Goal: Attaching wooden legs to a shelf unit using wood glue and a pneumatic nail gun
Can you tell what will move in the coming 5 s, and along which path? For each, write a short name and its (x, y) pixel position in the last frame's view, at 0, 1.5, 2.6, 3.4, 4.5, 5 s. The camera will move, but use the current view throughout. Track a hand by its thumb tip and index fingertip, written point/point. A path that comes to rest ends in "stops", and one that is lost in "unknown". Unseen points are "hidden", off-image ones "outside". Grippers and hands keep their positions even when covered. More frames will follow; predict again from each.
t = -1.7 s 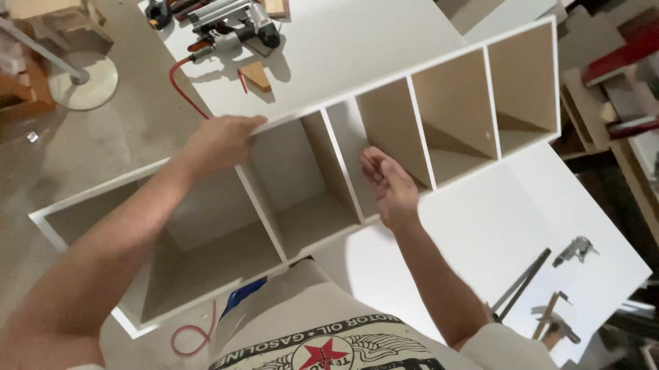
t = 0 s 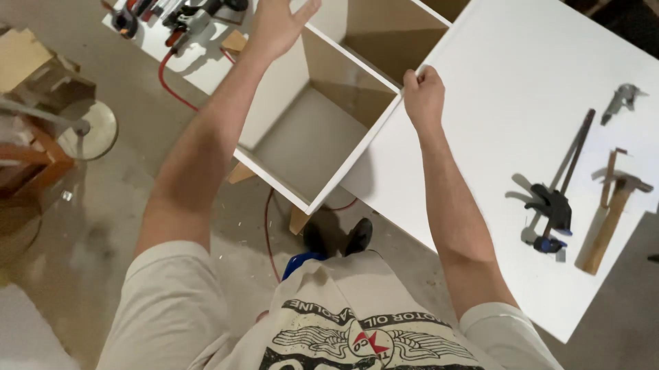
tapered wooden leg: (234, 42) (234, 42) (165, 85) (170, 150) (98, 70) (54, 36)
right hand: (414, 75)/(425, 87) (160, 147)/(173, 159) (134, 81)/(133, 71) (150, 149)/(160, 148) outside outside

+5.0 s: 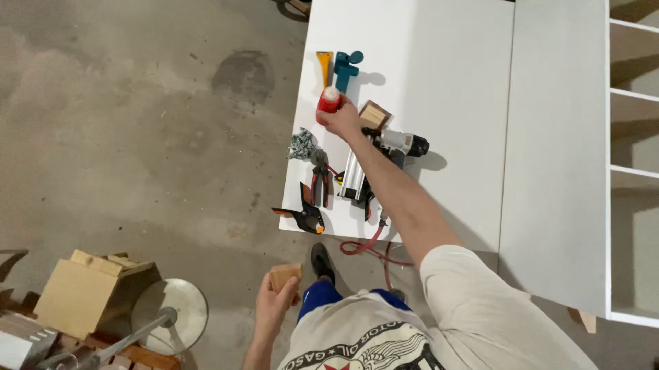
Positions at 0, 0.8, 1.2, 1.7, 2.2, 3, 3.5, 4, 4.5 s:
tapered wooden leg: (286, 276) (316, 180) (321, 179) (314, 187) (314, 187) hidden hidden hidden hidden
red glue bottle: (329, 102) (447, 198) (445, 199) (445, 199) (445, 199) hidden hidden hidden hidden
pneumatic nail gun: (381, 159) (381, 159) (380, 159) (410, 219) outside outside outside outside outside
red air hose: (355, 248) (355, 248) (355, 248) (388, 303) outside outside outside outside (644, 330)
left hand: (296, 278)/(288, 273) (321, 192)/(304, 171) (328, 186)/(304, 167) (391, 235)/(367, 216) outside outside outside outside outside
right hand: (318, 113)/(335, 94) (431, 209)/(455, 207) (380, 170)/(393, 180) (413, 243)/(425, 245) outside outside outside outside outside/(656, 259)

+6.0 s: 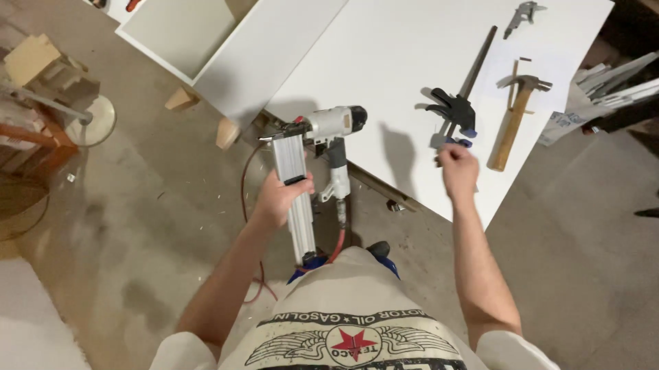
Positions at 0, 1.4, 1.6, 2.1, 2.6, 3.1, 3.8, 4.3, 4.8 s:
pneumatic nail gun: (311, 159) (302, 183) (299, 190) (295, 203) (277, 188) (263, 183) (315, 145) (387, 94) (389, 83)
red air hose: (338, 249) (305, 295) (303, 296) (290, 291) (226, 298) (102, 334) (268, 245) (369, 184) (344, 176)
wider strip of nails: (440, 156) (278, 166) (275, 172) (273, 190) hidden hidden hidden hidden hidden
left hand: (312, 183)/(305, 166) (307, 202)/(303, 190) (306, 207)/(302, 195) (302, 216)/(300, 210) (280, 193)/(290, 187) (284, 241)/(278, 195) (315, 169)/(314, 156) (303, 175)/(289, 164) (195, 215)/(198, 217)
right hand: (441, 154)/(437, 153) (284, 170)/(286, 165) (281, 179)/(280, 174) (288, 201)/(281, 189) (280, 256)/(294, 227) (277, 239)/(281, 215) (327, 167)/(348, 153) (401, 108)/(412, 103) (405, 92)/(423, 101)

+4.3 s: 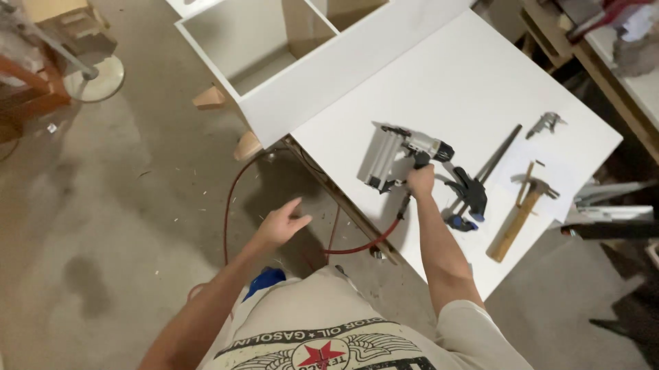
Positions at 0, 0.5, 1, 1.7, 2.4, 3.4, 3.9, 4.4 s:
tapered wooden leg: hidden hidden outside outside outside (118, 68) (122, 72) (133, 49)
red glue bottle: hidden outside outside outside (197, 30) (151, 149) (135, 145) outside
pneumatic nail gun: (405, 156) (410, 146) (369, 127) stops
red air hose: (371, 244) (360, 231) (325, 191) stops
left hand: (310, 218)/(297, 200) (181, 221)/(183, 221) (108, 138)/(107, 150) outside outside (102, 72)/(139, 75) (116, 82)/(144, 72) (129, 59)/(144, 58)
right hand: (412, 170)/(423, 168) (419, 157)/(433, 169) (280, 187)/(284, 197) (185, 31)/(206, 40) (196, 35)/(213, 43) (135, 154)/(169, 171) (142, 165)/(178, 167) (73, 7)/(138, 12)

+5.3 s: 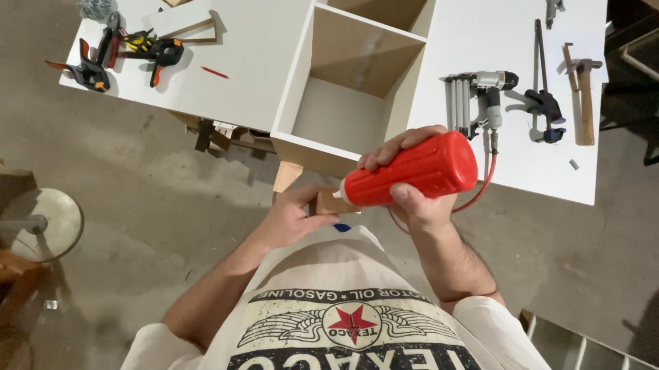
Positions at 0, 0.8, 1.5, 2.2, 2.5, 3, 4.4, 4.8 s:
tapered wooden leg: (334, 202) (323, 197) (321, 191) (211, 187) (112, 178) (98, 149) (278, 175) (276, 171)
red glue bottle: (410, 172) (372, 162) (397, 156) (276, 152) (192, 113) (167, 66) stops
left hand: (338, 223)/(338, 193) (328, 218)/(330, 187) (325, 212)/(325, 182) (222, 202)/(211, 180) (129, 191)/(121, 176) (102, 160)/(105, 147) (259, 167)/(295, 142) (260, 165)/(295, 143)
right hand: (391, 200)/(407, 149) (360, 184)/(382, 142) (378, 175)/(401, 138) (296, 112)/(260, 126) (207, 99)/(193, 112) (211, 87)/(180, 97) (281, 177)/(286, 170) (280, 172)/(285, 166)

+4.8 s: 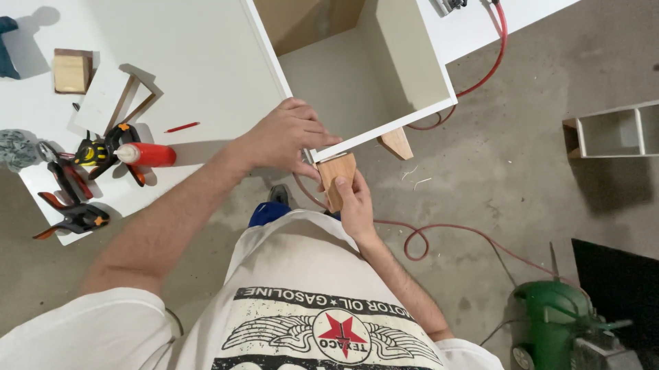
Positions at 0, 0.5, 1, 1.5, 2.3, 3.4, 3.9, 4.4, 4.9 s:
left hand: (323, 186)/(339, 143) (321, 182)/(337, 142) (321, 182)/(335, 143) (321, 182)/(335, 144) (321, 184)/(334, 144) (324, 186)/(334, 146) (324, 186)/(333, 146) (312, 184)/(320, 149) (314, 182)/(320, 148)

